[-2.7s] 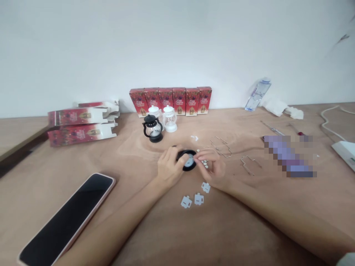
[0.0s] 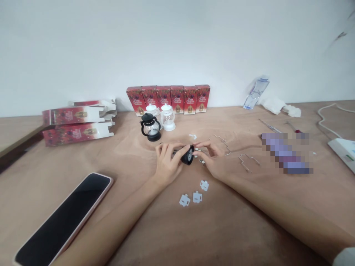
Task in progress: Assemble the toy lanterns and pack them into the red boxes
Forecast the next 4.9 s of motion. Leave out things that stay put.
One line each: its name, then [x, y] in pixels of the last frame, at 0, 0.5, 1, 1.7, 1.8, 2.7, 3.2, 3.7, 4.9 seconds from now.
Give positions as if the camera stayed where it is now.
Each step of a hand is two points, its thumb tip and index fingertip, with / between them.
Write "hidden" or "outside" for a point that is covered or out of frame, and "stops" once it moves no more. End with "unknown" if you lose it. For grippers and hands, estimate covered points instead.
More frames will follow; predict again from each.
black toy lantern: [177, 153] [178, 155] [178, 152] [180, 145] [179, 144] stops
bent wire handle: [249, 160] [249, 160] [249, 160] [249, 160] [249, 160] [249, 160] [249, 160] [246, 160] [238, 163]
tangled wire handles: [221, 143] [221, 143] [221, 143] [216, 149] [217, 147] [214, 134] [219, 138] stops
left hand: [182, 154]/[189, 147] [184, 155]/[190, 149] [185, 155]/[185, 139] [170, 143]/[168, 133] [169, 141]/[167, 133] [166, 138]/[164, 138] stops
right hand: [194, 153]/[197, 149] [192, 155]/[195, 153] [218, 134]/[213, 131] [225, 137]/[219, 136] [225, 136]/[220, 137] [223, 129]/[226, 129] [240, 139]/[236, 139] [244, 152]/[240, 156] [248, 156]/[251, 161]

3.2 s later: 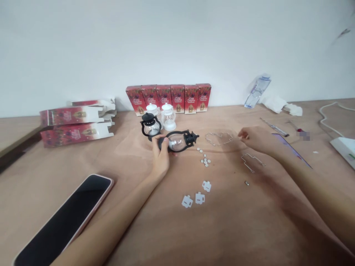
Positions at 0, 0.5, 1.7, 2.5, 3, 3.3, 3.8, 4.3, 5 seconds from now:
black toy lantern: [177, 141] [177, 141] [178, 142] [179, 142] [179, 142] [179, 142] [182, 144] stops
bent wire handle: [251, 160] [248, 160] [243, 162] [212, 155] [213, 145] [214, 143] [211, 142] [211, 142] [209, 144]
left hand: [167, 138]/[165, 138] [167, 137]/[164, 138] [167, 139]/[165, 139] [168, 139]/[166, 139] [169, 138]/[166, 138] [169, 138]/[167, 139] [173, 139]/[170, 139] [173, 140]/[170, 139] [175, 141]/[172, 139]
right hand: [242, 139]/[238, 139] [246, 152]/[241, 156] [249, 155]/[253, 161] [220, 149]/[220, 141] [212, 142]/[211, 144] [210, 138]/[209, 141] [210, 139]/[209, 141] [210, 138]/[209, 138] [207, 141]/[207, 141]

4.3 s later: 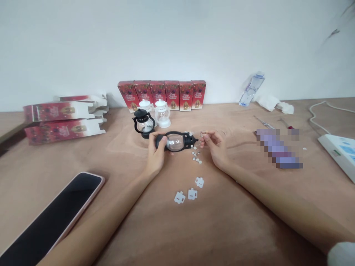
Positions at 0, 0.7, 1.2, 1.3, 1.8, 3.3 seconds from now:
black toy lantern: [176, 141] [177, 143] [178, 144] [179, 144] [177, 143] [182, 145]
left hand: [167, 137]/[163, 136] [168, 138]/[166, 136] [171, 139]/[167, 137] [172, 139]/[167, 138] [169, 137]/[166, 137] [175, 141]/[171, 140]
right hand: [204, 135]/[203, 135] [201, 138]/[200, 138] [198, 139]/[199, 142] [198, 139]/[199, 141] [199, 137]/[200, 139] [204, 135]/[205, 137]

